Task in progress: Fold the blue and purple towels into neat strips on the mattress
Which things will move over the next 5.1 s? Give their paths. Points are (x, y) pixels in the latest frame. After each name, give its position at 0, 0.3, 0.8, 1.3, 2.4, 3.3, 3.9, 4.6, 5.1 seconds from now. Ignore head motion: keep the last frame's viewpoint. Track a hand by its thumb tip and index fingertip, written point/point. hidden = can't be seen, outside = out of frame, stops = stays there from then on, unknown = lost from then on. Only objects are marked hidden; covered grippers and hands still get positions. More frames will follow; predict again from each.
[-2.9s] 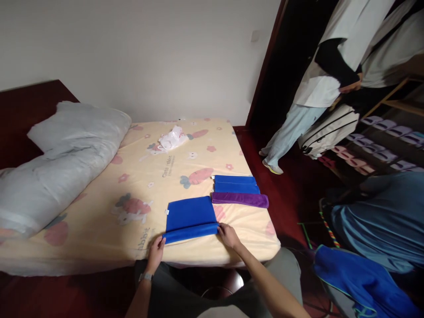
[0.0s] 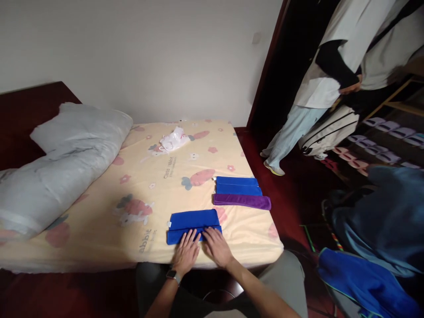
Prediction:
blue towel: (193, 225) (194, 224) (194, 224) (196, 227) (198, 225) (199, 226) (199, 226) (213, 221) (215, 223)
left hand: (195, 248)/(199, 234) (189, 244)/(191, 230) (168, 236)/(169, 229) (171, 229)/(171, 227) (174, 224)/(175, 222) (188, 236)/(189, 223) (181, 230)/(178, 219) (216, 231)/(215, 228) (214, 233)/(211, 226)
right hand: (208, 242)/(205, 231) (212, 242)/(207, 228) (220, 231)/(215, 224) (221, 227)/(219, 225) (221, 220)/(218, 215) (217, 233)/(214, 219) (221, 228)/(217, 219) (215, 221)/(211, 212) (217, 226)/(216, 206)

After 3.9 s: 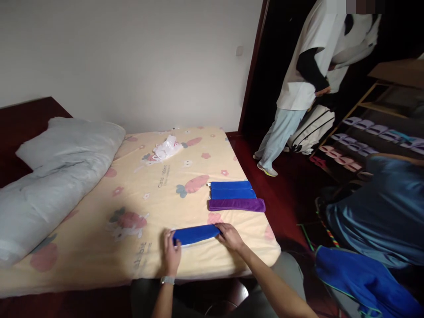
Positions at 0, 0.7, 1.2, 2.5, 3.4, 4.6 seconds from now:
blue towel: (196, 234) (209, 229) (211, 230) (216, 239) (235, 214) (231, 187)
left hand: (178, 241)/(174, 229) (213, 238)/(212, 236) (211, 241)/(209, 233) (211, 252)/(196, 231) (216, 212)/(213, 211) (215, 182)/(214, 185)
right hand: (218, 235)/(214, 226) (208, 229)/(204, 219) (212, 233)/(210, 213) (218, 253)/(215, 220) (256, 211)/(258, 212) (250, 182)/(250, 184)

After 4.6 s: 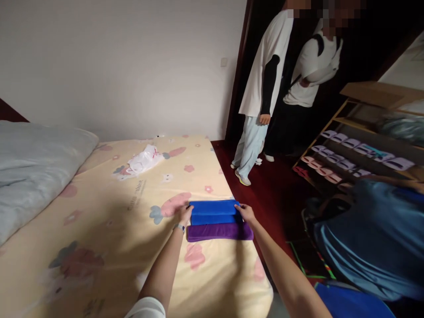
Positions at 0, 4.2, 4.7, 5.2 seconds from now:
left hand: (195, 204)/(195, 208) (147, 301)/(142, 286) stops

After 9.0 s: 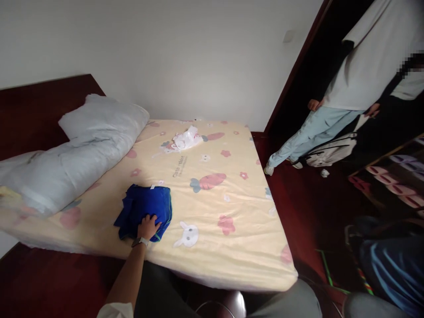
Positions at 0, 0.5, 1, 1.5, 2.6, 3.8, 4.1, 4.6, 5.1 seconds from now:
large blue towel: (146, 209) (142, 209) (207, 252) (227, 233) (228, 210) stops
blue towel with white tag: hidden hidden (143, 211) (143, 211) (200, 186) (163, 178) stops
small blue towel: hidden hidden hidden hidden hidden (144, 210) (144, 210) (147, 211) (100, 178)
left hand: (159, 222)/(156, 219) (113, 196)/(118, 195) (256, 288)/(253, 294) (182, 222)/(182, 218) (251, 196)/(250, 199) (171, 212)/(170, 210) (158, 230)/(160, 228) (150, 215)/(151, 221) (74, 158)/(77, 155)

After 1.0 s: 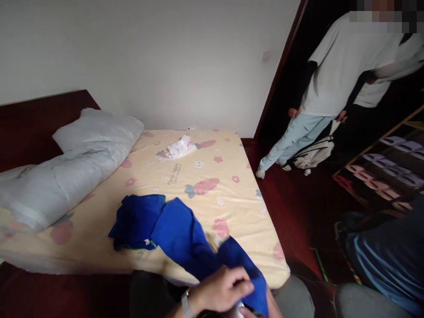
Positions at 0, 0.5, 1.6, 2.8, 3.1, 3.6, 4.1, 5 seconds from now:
large blue towel: (202, 252) (221, 233) (221, 211) stops
blue towel with white tag: (140, 216) (140, 216) (194, 190) (159, 185) stops
small blue towel: hidden hidden hidden (141, 217) (141, 217) (144, 218) (100, 186) (128, 212)
blue towel with green trim: hidden hidden hidden (166, 211) (166, 211) (166, 211) (166, 211) (150, 219)
left hand: (246, 277)/(244, 284) (178, 226)/(178, 223) (239, 196)/(239, 198) (168, 218)/(166, 216) (155, 237)/(157, 235) (147, 222)/(148, 228) (76, 169)/(78, 166) (147, 221)/(147, 223)

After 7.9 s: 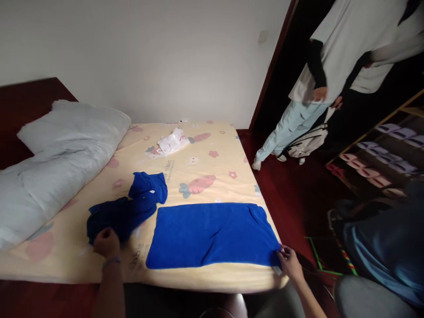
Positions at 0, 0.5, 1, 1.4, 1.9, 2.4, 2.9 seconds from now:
blue towel with green trim: (123, 219) (108, 220) stops
left hand: (110, 231)/(109, 228) (161, 247)/(156, 251) (146, 253)/(144, 257) (161, 241)/(160, 233) (206, 226)/(207, 215) (170, 219)/(168, 210) (167, 217)/(166, 208)
right hand: (278, 249)/(280, 247) (279, 246)/(280, 249) (282, 255)/(284, 258) (265, 239)/(264, 230) (213, 226)/(213, 214) (251, 216)/(254, 207) (258, 215)/(261, 206)

